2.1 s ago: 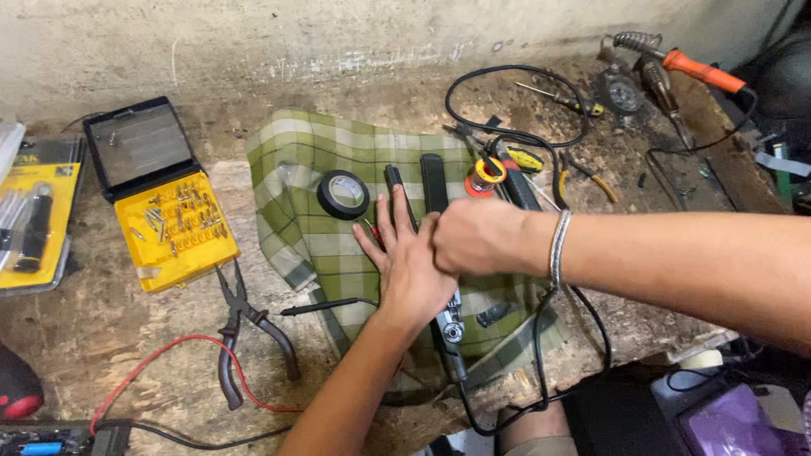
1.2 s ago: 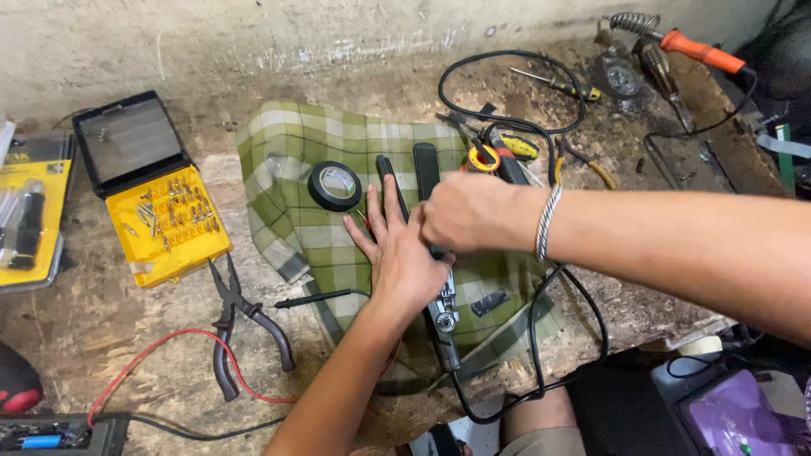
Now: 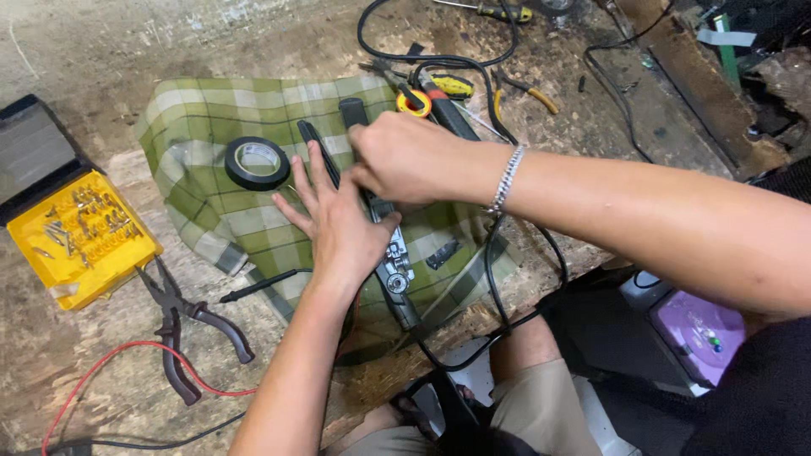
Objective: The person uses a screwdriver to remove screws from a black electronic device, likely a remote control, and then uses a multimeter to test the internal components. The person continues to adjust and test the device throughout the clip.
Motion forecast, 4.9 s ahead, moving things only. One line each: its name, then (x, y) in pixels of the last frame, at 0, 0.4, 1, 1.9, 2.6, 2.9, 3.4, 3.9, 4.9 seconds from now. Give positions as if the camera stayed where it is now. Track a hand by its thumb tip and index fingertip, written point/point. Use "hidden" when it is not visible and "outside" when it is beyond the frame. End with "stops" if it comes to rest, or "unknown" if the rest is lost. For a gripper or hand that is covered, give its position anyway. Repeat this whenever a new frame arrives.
left hand: (397, 223)/(361, 175) (396, 220)/(362, 173) (394, 221)/(364, 171) (395, 221)/(364, 169) (393, 218)/(367, 171) (390, 211)/(381, 189) (389, 211)/(378, 184) (386, 212)/(377, 195) (377, 211)/(387, 192)
right hand: (356, 176)/(373, 158) (381, 190)/(386, 185) (372, 164)/(390, 147) (377, 161)/(382, 140) (383, 181)/(378, 156) (375, 178)/(377, 154) (368, 167)/(372, 151) (354, 181)/(366, 148) (362, 188)/(371, 158)

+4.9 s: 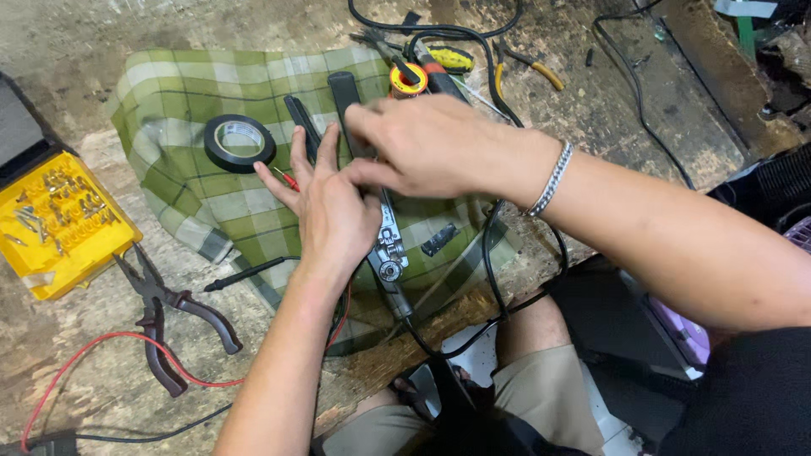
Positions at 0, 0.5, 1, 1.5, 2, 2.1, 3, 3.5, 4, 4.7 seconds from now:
small yellow and black bit screwdriver: hidden hidden hidden (385, 136) (398, 132) (406, 144) (389, 85) (386, 79) (388, 70) (391, 59)
left hand: (369, 195)/(379, 176) (367, 194)/(370, 167) (371, 191)/(373, 164) (374, 191)/(357, 149) (375, 190)/(372, 167) (375, 190)/(372, 167) (373, 177)/(383, 172) (391, 165)/(390, 160) (348, 136)/(362, 134) outside
right hand: (350, 172)/(361, 138) (382, 160)/(340, 142) (344, 135)/(358, 130) (364, 145)/(369, 126) (385, 147)/(381, 126) (404, 146)/(392, 145) (386, 90)/(363, 67) (386, 92)/(365, 67) (392, 84)/(371, 51) (401, 69)/(380, 37)

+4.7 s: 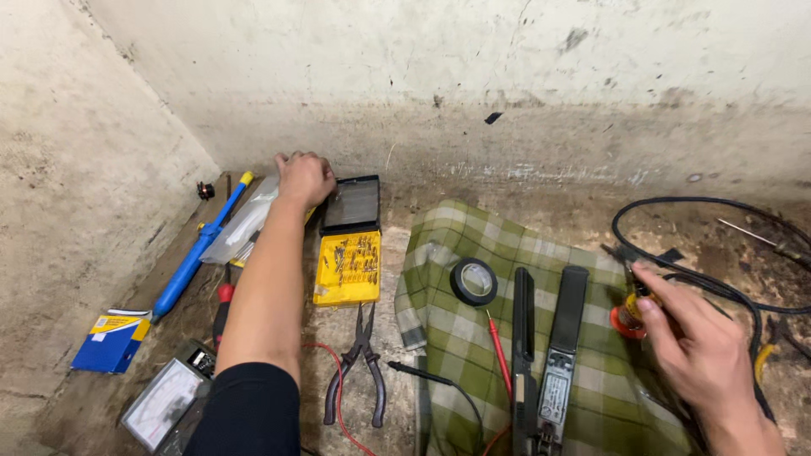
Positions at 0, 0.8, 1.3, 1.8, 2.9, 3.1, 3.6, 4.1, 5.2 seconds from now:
small yellow and black bit screwdriver: (640, 291) (637, 310) (608, 308) (609, 301) (571, 445) (570, 446) (564, 437) hidden hidden
left hand: (328, 173)/(324, 180) (536, 364)/(553, 338) (550, 404)/(564, 349) (552, 398)/(553, 326) (548, 402)/(540, 301) (550, 402)/(540, 300) (550, 402)/(540, 300) (567, 406)/(541, 303) (552, 407)/(540, 305)
right hand: (646, 304)/(638, 272) (638, 307)/(621, 278) (610, 313)/(594, 290) (610, 308)/(593, 287) (575, 451)/(567, 449) (575, 455)/outside (569, 446)/(593, 451) (562, 435)/(577, 438) (572, 445)/(597, 452)

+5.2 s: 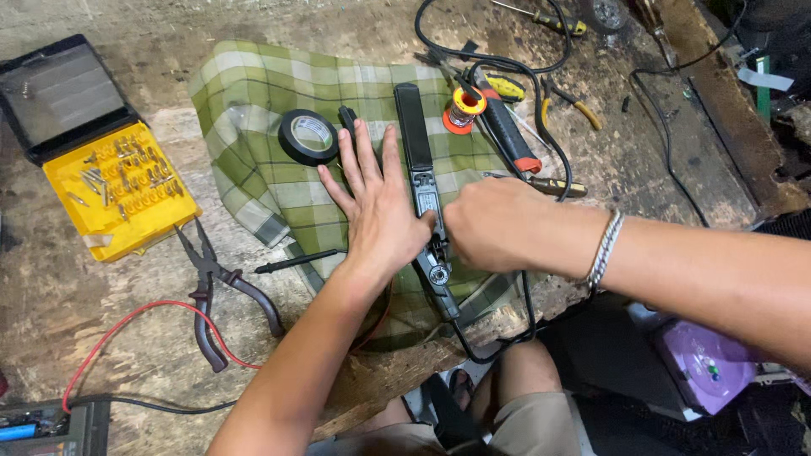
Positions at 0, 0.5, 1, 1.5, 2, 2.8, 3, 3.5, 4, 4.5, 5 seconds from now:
right hand: (460, 240)/(476, 235) (446, 237)/(455, 238) (449, 229)/(473, 227) (474, 241)/(484, 245) (462, 240)/(470, 235) (458, 251)/(470, 261) (477, 255)/(488, 249) (456, 234)/(462, 240) (471, 207)/(475, 213) (470, 231)/(475, 220) (459, 220)/(471, 218)

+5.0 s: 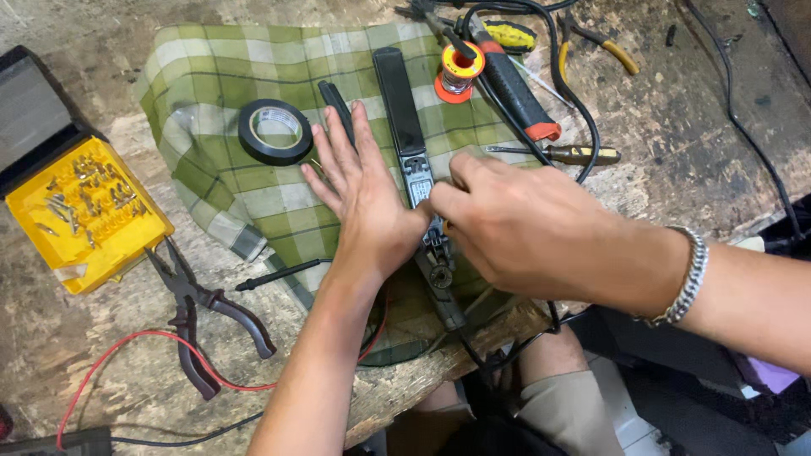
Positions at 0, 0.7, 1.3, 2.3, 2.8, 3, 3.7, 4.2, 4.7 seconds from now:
small yellow and black bit screwdriver: (446, 225) (480, 242) (469, 114) (564, 77) (517, 92) (512, 94) (501, 110) (506, 104) (487, 126)
left hand: (426, 207)/(355, 105) (432, 207)/(353, 105) (419, 203)/(355, 107) (280, 123)/(261, 99) (283, 121)/(267, 100) (289, 120)/(281, 103) (289, 130)/(287, 113) (297, 132)/(299, 115) (324, 127)/(331, 112)
right hand: (449, 221)/(464, 217) (503, 256)/(463, 228) (470, 136)/(464, 81) (558, 79)/(600, 29) (515, 99)/(528, 49) (512, 101)/(519, 54) (498, 118)/(500, 71) (504, 112)/(488, 90) (521, 114)/(516, 143)

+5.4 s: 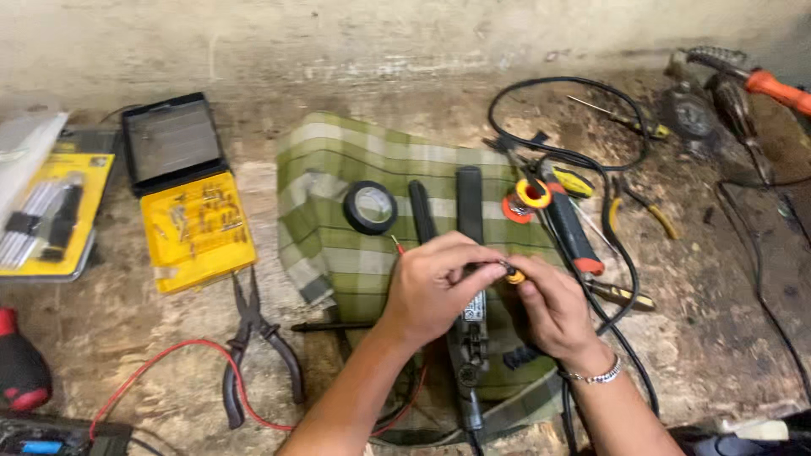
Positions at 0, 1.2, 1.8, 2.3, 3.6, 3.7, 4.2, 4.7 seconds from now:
small yellow and black bit screwdriver: (514, 275) (518, 278) (521, 385) (512, 378) (487, 363) (484, 362) hidden hidden
left hand: (501, 270)/(503, 256) (499, 269)/(501, 262) (479, 309)/(484, 228) (492, 305)/(466, 207) (477, 332)/(458, 241) (479, 330)/(457, 242) (481, 340)/(454, 245) (469, 324)/(454, 245)
right hand: (524, 281)/(506, 258) (527, 284)/(512, 264) (532, 395)/(502, 367) (523, 394)/(498, 363) (509, 374)/(520, 384) (502, 371)/(517, 379) (508, 374)/(516, 377) (497, 381)/(503, 389)

